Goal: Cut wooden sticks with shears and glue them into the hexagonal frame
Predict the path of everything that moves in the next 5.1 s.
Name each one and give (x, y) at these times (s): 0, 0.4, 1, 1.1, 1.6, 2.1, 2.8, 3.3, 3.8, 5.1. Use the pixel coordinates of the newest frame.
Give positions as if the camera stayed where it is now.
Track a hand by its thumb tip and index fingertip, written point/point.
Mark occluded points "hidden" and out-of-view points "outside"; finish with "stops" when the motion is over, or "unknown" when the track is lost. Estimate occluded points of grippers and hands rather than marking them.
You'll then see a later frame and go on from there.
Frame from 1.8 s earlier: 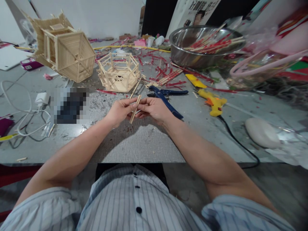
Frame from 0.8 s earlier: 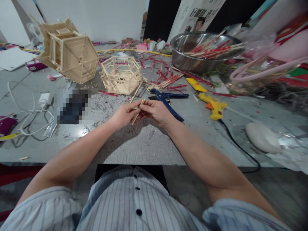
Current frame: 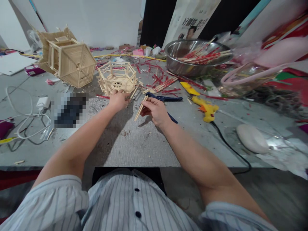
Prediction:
open hexagonal wooden stick frame: (118, 80) (118, 74) (123, 68) (127, 68) (136, 70) (133, 72) stops
pair of thin wooden sticks: (141, 108) (142, 106) (151, 96) (152, 95) (159, 81) (153, 71) (147, 71) (148, 70) (150, 69) (161, 63)
left hand: (129, 100)/(129, 96) (127, 92)/(130, 87) (122, 77)/(126, 55) (123, 76)/(126, 51) (130, 78)/(131, 53) (129, 76)/(130, 53) (131, 79)/(134, 55) stops
right hand: (140, 101)/(143, 104) (142, 99)/(146, 103) (154, 90)/(154, 94) (157, 89)/(155, 92) (155, 83)/(157, 83) (139, 75)/(143, 75) (134, 71)/(133, 72) (133, 71)/(133, 72) (134, 71)/(133, 72) (157, 51)/(152, 61)

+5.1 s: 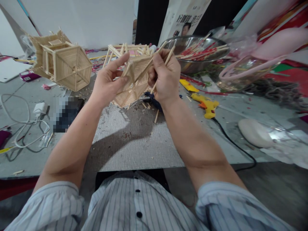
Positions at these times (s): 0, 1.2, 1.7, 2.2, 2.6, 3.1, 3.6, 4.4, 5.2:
open hexagonal wooden stick frame: (130, 74) (123, 76) (122, 76) (126, 73) (127, 73) (127, 73) (128, 73) (130, 72) (132, 72)
pair of thin wooden sticks: (158, 63) hidden (147, 72) (127, 95) (123, 99) (125, 98) (125, 97) (124, 97) (122, 94)
left hand: (128, 81)/(131, 56) (104, 71)/(103, 51) (109, 71)/(105, 50) (115, 71)/(113, 51) (116, 72)/(114, 51) (116, 73)/(113, 51) (117, 73)/(115, 52) stops

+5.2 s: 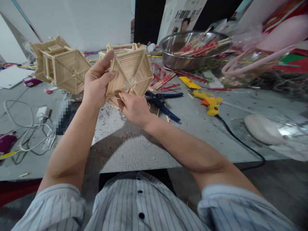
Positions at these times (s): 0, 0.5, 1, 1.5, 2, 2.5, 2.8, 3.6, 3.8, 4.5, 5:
open hexagonal wooden stick frame: (129, 73) (126, 73) (120, 70) (125, 68) (127, 66) (126, 66) (127, 65) (126, 64) (126, 64) (119, 63) (110, 71)
pair of thin wooden sticks: (121, 96) (123, 96) (130, 95) (138, 94) (136, 97) (137, 97) (137, 97) (137, 97) (137, 97) (138, 94) (150, 90)
left hand: (116, 74)/(113, 54) (116, 74)/(109, 53) (112, 73)/(105, 54) (109, 71)/(101, 51) (113, 73)/(105, 52) (114, 74)/(106, 52) (115, 74)/(108, 52) (117, 74)/(110, 53) (118, 73)/(111, 53) (113, 71)/(107, 50) (121, 86)/(126, 79)

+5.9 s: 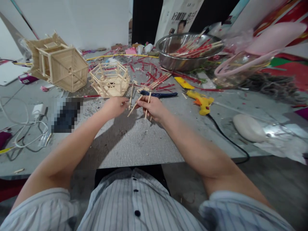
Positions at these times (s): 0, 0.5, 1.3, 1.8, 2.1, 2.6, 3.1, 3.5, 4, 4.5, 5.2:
pair of thin wooden sticks: (141, 105) (137, 111) (133, 116) (133, 118) (133, 117) (127, 108) (124, 109) (131, 111) (124, 111) (121, 109) (117, 106)
left hand: (127, 104)/(127, 104) (137, 120)/(136, 125) (137, 124)/(135, 128) (139, 124)/(137, 124) (137, 121)/(136, 122) (128, 110)/(130, 111) (128, 109)/(129, 109) (133, 116)/(133, 116) (128, 107)/(126, 115) (125, 103)/(124, 108) (123, 103)/(121, 109)
right hand: (134, 102)/(137, 104) (129, 109)/(128, 113) (131, 111)/(130, 108) (130, 112)/(132, 110) (130, 112)/(132, 109) (135, 110)/(134, 111) (131, 116)/(126, 115) (129, 112)/(129, 113) (129, 119)/(123, 120) (125, 123)/(126, 121) (149, 105)/(156, 104)

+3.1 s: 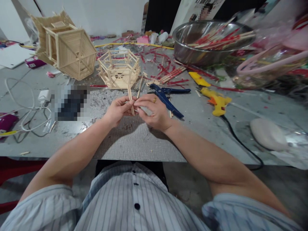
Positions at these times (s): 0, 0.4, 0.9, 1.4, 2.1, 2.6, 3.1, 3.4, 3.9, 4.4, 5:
pair of thin wooden sticks: (131, 101) (138, 104) (131, 103) (128, 101) (123, 96) (124, 98) (128, 101) (124, 97) (124, 97) (129, 103) (126, 101)
blue cutting shears: (164, 94) (164, 94) (164, 94) (164, 94) (163, 94) (167, 83) (191, 55) (176, 63) (177, 65) (180, 67) (145, 89)
left hand: (136, 101)/(136, 101) (140, 109)/(140, 109) (136, 99)/(133, 107) (133, 95)/(131, 99) (130, 95)/(127, 100) (128, 95)/(127, 98) (132, 99)/(134, 98) (128, 95)/(128, 97) (129, 95)/(129, 98) (133, 102)/(133, 105) (129, 99)/(130, 102)
right hand: (138, 109)/(133, 107) (137, 104)/(136, 105) (136, 111)/(129, 112) (131, 116)/(132, 114) (158, 99)/(165, 98) (166, 91)/(171, 92) (176, 78)/(175, 80) (166, 92)/(163, 87) (163, 92)/(160, 87) (165, 92)/(163, 84) (134, 112)/(142, 93)

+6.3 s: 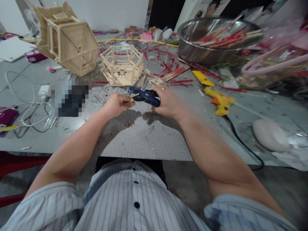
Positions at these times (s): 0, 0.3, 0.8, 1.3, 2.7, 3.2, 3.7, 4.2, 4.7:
pair of thin wooden sticks: (126, 101) (127, 101) (128, 101) (132, 96) (129, 91) (130, 91) (129, 89) (128, 89) (131, 90)
blue cutting shears: (145, 96) (146, 96) (147, 94) (148, 91) (147, 90) (148, 91) (146, 89) (146, 89) (148, 91)
left hand: (133, 105)/(131, 108) (134, 104)/(132, 108) (136, 102)/(132, 108) (137, 97)/(132, 100) (135, 89)/(129, 99) (136, 91)/(130, 100) (134, 89)/(128, 99) (133, 89)/(128, 98) (137, 90)/(129, 100)
right hand: (152, 107)/(145, 94) (152, 107)/(145, 94) (153, 105)/(148, 94) (155, 103)/(149, 93) (151, 102)/(148, 95) (151, 103)/(146, 91) (151, 102)/(148, 94) (149, 103)/(147, 94) (151, 104)/(146, 88)

